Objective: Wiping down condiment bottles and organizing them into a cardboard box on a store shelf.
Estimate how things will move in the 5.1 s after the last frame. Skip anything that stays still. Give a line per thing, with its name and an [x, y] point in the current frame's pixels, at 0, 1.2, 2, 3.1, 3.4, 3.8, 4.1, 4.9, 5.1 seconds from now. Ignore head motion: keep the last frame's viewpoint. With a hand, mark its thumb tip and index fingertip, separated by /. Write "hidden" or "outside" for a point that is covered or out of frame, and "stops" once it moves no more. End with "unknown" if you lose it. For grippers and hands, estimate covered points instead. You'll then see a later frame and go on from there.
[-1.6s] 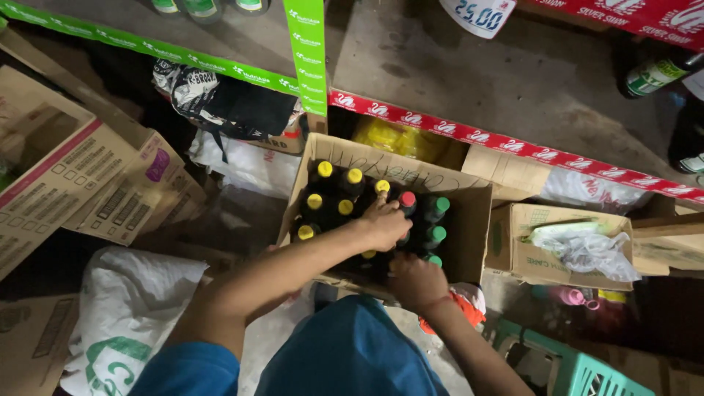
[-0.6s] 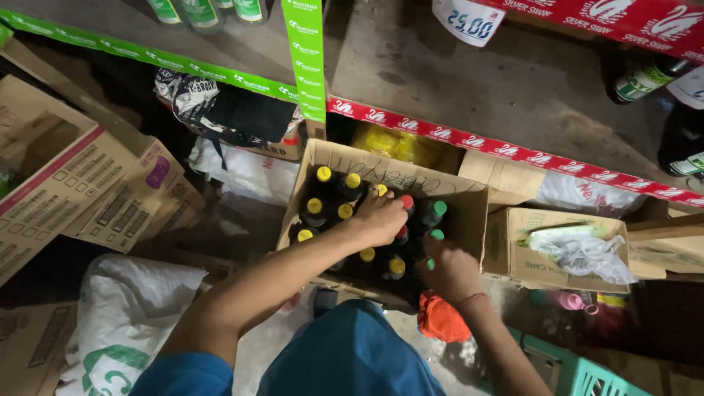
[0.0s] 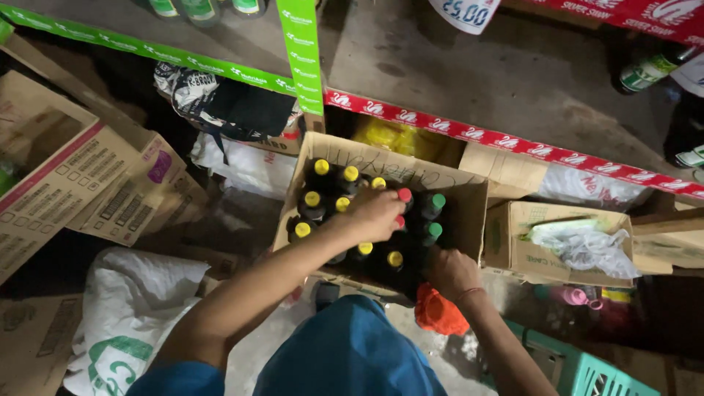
orange and navy cleaning cloth: [440, 311] [440, 311] [440, 311] [439, 316] [444, 304] [407, 302] [431, 310] [450, 310] [451, 307]
left hand: [394, 228]/[392, 218] [433, 208]/[433, 204] [469, 202]/[469, 182] [361, 251]/[359, 234] [396, 292]/[397, 266] [402, 288]/[396, 279] [380, 279]/[378, 270] [398, 277]/[397, 264] [405, 278]/[404, 263]
right hand: [426, 266]/[432, 257] [430, 242]/[441, 231] [492, 207]/[465, 199] [408, 338]/[433, 308] [456, 321]/[452, 313] [422, 311]/[423, 288] [450, 323]/[449, 309] [441, 329]/[439, 313] [436, 325]/[441, 306]

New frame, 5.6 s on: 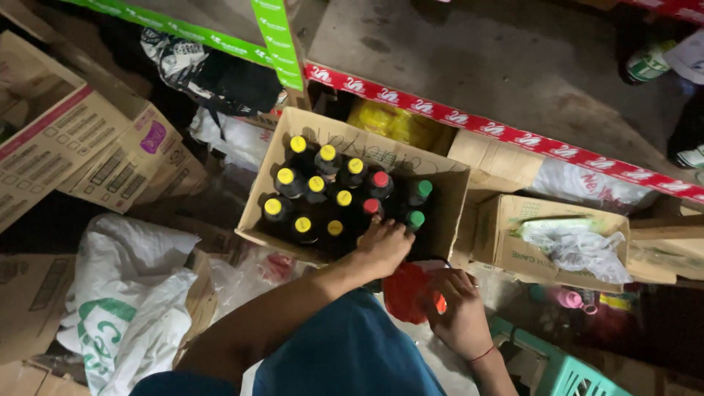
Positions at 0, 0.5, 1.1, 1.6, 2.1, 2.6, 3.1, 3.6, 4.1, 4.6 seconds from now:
dark sauce bottle with green cap: [398, 238] [398, 231] [398, 231] [416, 225] [401, 211] [384, 196] [392, 197] [388, 226] [397, 234] [389, 234]
orange and navy cleaning cloth: [414, 291] [413, 288] [404, 292] [402, 292] [408, 282] [425, 278] [463, 235] [470, 226] [465, 230] [412, 224]
left hand: [396, 252]/[404, 242] [403, 233]/[402, 216] [392, 211]/[391, 193] [405, 221]/[411, 193] [396, 240]/[400, 217] [380, 226]/[389, 190] [383, 231]/[389, 179] [380, 246]/[387, 200] [381, 252]/[392, 210] [381, 260]/[388, 204]
right hand: [426, 301]/[426, 286] [434, 276]/[438, 258] [400, 271]/[416, 237] [398, 268]/[415, 249] [387, 288]/[413, 258] [439, 302]/[432, 280] [525, 245]/[488, 215] [527, 238]/[495, 203] [514, 237]/[478, 206] [439, 225]/[431, 212]

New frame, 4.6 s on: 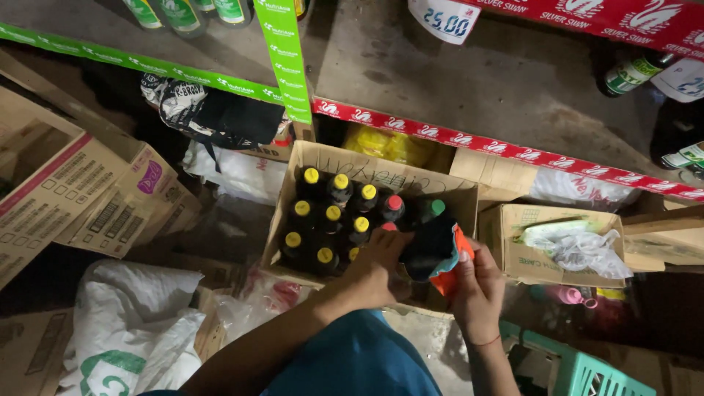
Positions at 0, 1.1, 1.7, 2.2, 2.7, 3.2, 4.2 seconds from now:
dark sauce bottle with green cap: [416, 262] [425, 255] [432, 271] [425, 256] [439, 285] [442, 251] [426, 238]
orange and navy cleaning cloth: [439, 252] [485, 249] [500, 241] [451, 243] [473, 247] [486, 237] [435, 250]
left hand: [409, 288]/[413, 234] [415, 279]/[415, 230] [428, 305]/[431, 252] [435, 279]/[427, 240] [430, 315]/[445, 288] [444, 295]/[441, 254] [427, 291]/[428, 220]
right hand: [464, 252]/[454, 239] [518, 263]/[493, 231] [517, 260]/[505, 244] [425, 263]/[469, 229] [470, 249]/[465, 242] [474, 234]/[466, 242] [446, 248]/[459, 216]

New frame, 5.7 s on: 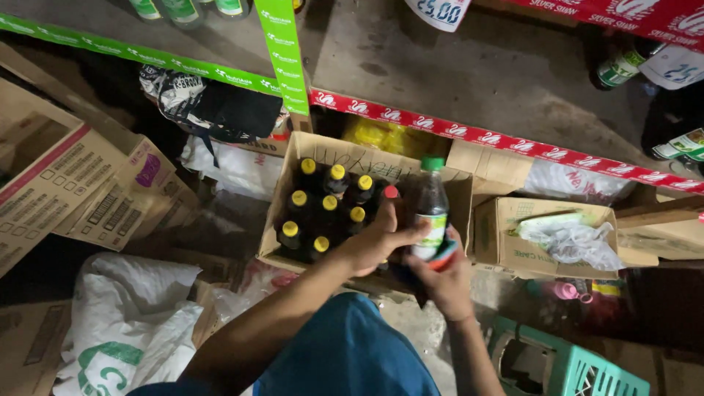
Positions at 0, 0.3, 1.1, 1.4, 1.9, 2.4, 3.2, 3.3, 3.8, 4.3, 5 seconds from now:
dark sauce bottle with green cap: [429, 215] [427, 243] [405, 220] [403, 219] [398, 219] [415, 217] [412, 213] [410, 211] [417, 225] [427, 252] [445, 249]
orange and navy cleaning cloth: [429, 264] [419, 293] [402, 217] [407, 236] [437, 274] [424, 233] [417, 249] [409, 257] [429, 217] [452, 209] [460, 220]
left hand: [421, 224]/[421, 201] [416, 214]/[443, 209] [418, 224]/[418, 200] [408, 209]/[411, 200] [395, 198]/[398, 194] [421, 212]/[420, 191] [412, 198]/[419, 192] [404, 191]/[410, 189] [420, 218]/[419, 191] [444, 262]/[441, 204] [459, 286]/[458, 241]
right hand: [407, 259]/[435, 221] [451, 284]/[432, 254] [412, 226]/[427, 189] [401, 250]/[427, 221] [447, 272]/[442, 260] [399, 249]/[448, 212] [423, 268]/[433, 230] [421, 272]/[410, 245] [427, 231]/[444, 202] [470, 211]/[450, 210] [469, 223]/[470, 230]

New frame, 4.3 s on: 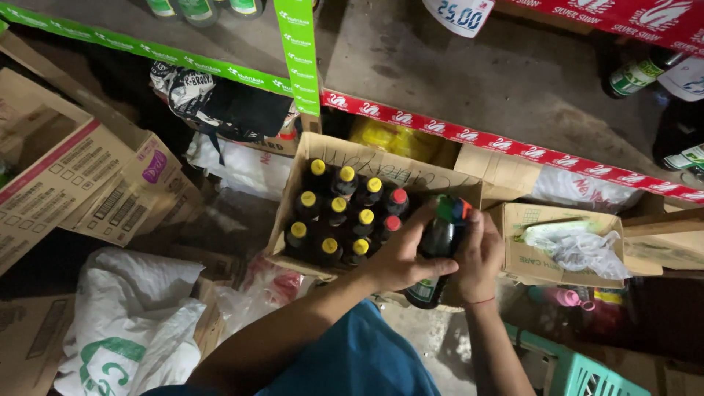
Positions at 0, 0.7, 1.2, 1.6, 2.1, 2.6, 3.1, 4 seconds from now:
dark sauce bottle with green cap: [435, 255] [453, 252] [445, 241] [462, 255] [446, 279] [445, 283] hidden hidden
orange and navy cleaning cloth: [460, 212] [468, 223] [465, 263] [435, 305] [520, 319] [513, 300] [486, 282] [452, 244]
left hand: [453, 266]/[450, 207] [467, 290]/[466, 245] [465, 257]/[453, 213] [472, 273]/[465, 229] [456, 297]/[460, 273] [447, 297]/[451, 282] [442, 283]/[449, 278] [446, 240]/[451, 226]
right hand: [478, 214]/[457, 213] [477, 227]/[478, 233] [463, 265]/[459, 252] [466, 272]/[445, 258] [546, 307]/[519, 282] [534, 313]/[529, 284] [499, 283]/[487, 268] [446, 260]/[453, 251]

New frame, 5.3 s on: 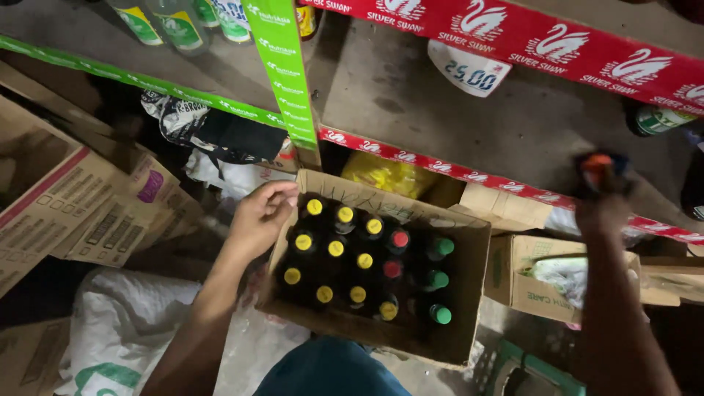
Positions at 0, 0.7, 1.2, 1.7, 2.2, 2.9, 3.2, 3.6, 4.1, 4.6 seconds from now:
orange and navy cleaning cloth: [601, 174] [351, 94] [648, 168] [512, 122] [395, 99] [628, 187] [605, 191] [563, 166] [402, 127] [493, 166]
left hand: [292, 202]/[294, 188] [258, 237]/[259, 223] [272, 239]/[271, 227] [269, 247]/[270, 234] [267, 234]/[271, 225] [453, 220]/[457, 207] [323, 90]/[295, 62] [314, 73]/[266, 27] [382, 162]/[393, 119] [480, 161]/[498, 140]
right hand: [575, 185]/[610, 163] [360, 118]/[360, 87] [516, 136]/[528, 118] [500, 132]/[514, 125] [398, 119]/[400, 106] [646, 177]/[662, 169] [580, 198]/[618, 179] [540, 169]/[552, 169] [384, 139]/[394, 113] [507, 211]/[515, 196]

